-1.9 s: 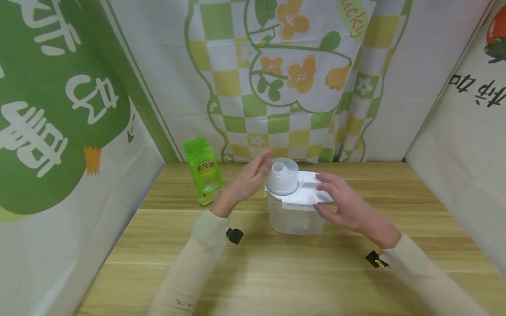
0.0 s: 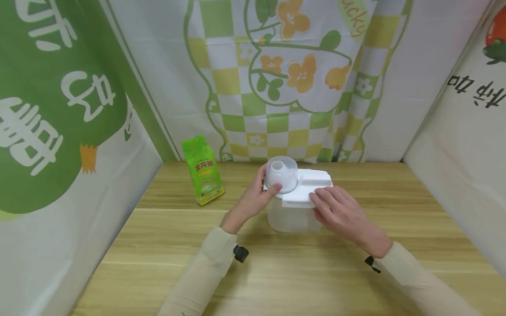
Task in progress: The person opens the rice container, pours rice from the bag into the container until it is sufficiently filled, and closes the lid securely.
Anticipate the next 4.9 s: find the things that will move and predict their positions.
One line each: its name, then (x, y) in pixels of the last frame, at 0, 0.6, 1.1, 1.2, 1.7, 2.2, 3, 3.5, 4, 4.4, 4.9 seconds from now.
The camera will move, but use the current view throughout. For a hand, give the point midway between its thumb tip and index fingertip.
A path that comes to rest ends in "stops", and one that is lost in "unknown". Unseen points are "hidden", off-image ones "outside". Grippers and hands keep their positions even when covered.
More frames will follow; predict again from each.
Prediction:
right hand: (305, 200) (300, 196) (298, 196) (298, 196) (297, 197) (299, 198) (304, 198) (309, 180) stops

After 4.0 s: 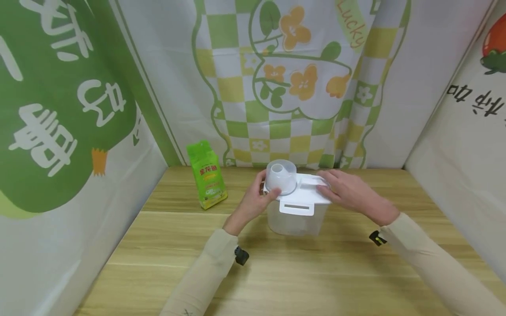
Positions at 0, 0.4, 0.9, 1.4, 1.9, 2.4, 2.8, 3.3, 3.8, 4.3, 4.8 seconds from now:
clear plastic rice container: (296, 222) (294, 222) (291, 221) (286, 219) stops
white latching lid with measuring cup: (298, 189) (296, 188) (293, 188) (288, 185) (286, 185) stops
left hand: (267, 179) (267, 178) (262, 176) (255, 171) (254, 170) (253, 169) (255, 172) stops
right hand: (308, 182) (309, 182) (309, 183) (304, 187) (303, 190) (303, 196) stops

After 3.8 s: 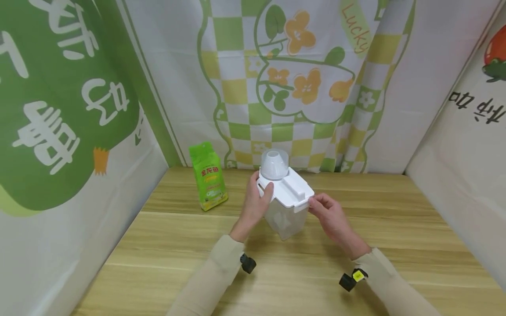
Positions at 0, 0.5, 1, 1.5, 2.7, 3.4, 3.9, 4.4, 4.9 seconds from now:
clear plastic rice container: (286, 221) (285, 222) (285, 221) (285, 222) (281, 231) (277, 236) (276, 232) (277, 228) (278, 225)
left hand: (259, 177) (258, 177) (258, 177) (262, 181) (279, 191) (277, 193) (275, 190) (275, 189) (273, 187)

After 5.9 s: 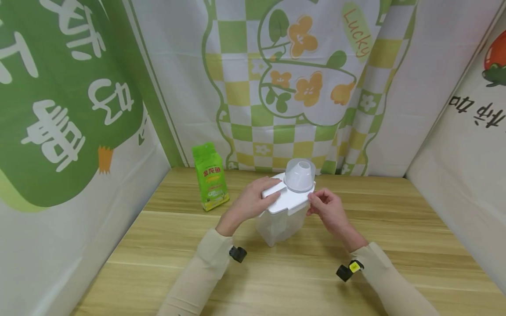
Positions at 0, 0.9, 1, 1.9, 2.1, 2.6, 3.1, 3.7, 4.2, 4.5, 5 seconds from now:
white latching lid with measuring cup: (289, 193) (289, 193) (289, 193) (289, 194) (289, 195) (287, 196) (283, 195) (279, 195) stops
left hand: (274, 188) (274, 188) (274, 189) (273, 189) (274, 189) (269, 186) (266, 184) (262, 183) (259, 176) (251, 171) (248, 175)

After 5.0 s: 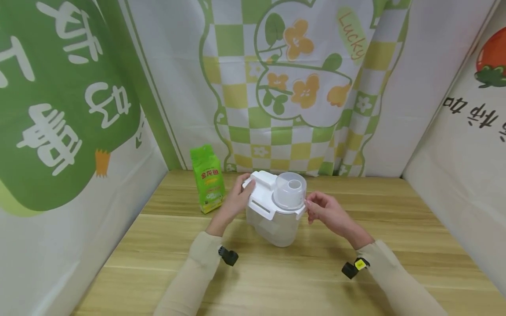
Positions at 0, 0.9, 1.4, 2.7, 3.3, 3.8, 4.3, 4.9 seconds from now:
clear plastic rice container: (274, 229) (274, 228) (275, 228) (277, 230) (279, 232) (279, 230) (282, 220) (281, 220)
white latching lid with measuring cup: (275, 194) (276, 193) (277, 192) (276, 193) (279, 196) (283, 192) (312, 175) (335, 176)
left hand: (246, 177) (245, 178) (243, 179) (258, 202) (260, 204) (261, 204) (258, 208) (257, 210)
right hand: (297, 203) (300, 198) (302, 194) (281, 187) (286, 190) (292, 183) (321, 165) (339, 164)

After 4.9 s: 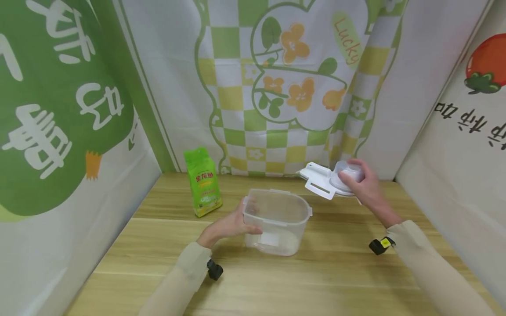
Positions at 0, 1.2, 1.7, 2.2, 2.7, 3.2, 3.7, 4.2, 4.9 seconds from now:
white latching lid with measuring cup: (330, 180) (357, 196) (362, 200) (368, 206) stops
left hand: (252, 213) (252, 214) (252, 214) (252, 212) (249, 211) (235, 211) (221, 210) (203, 207) (191, 199)
right hand: (334, 168) (356, 184) (361, 189) (366, 197) (367, 199) (350, 197) (324, 206) (298, 221) (284, 223)

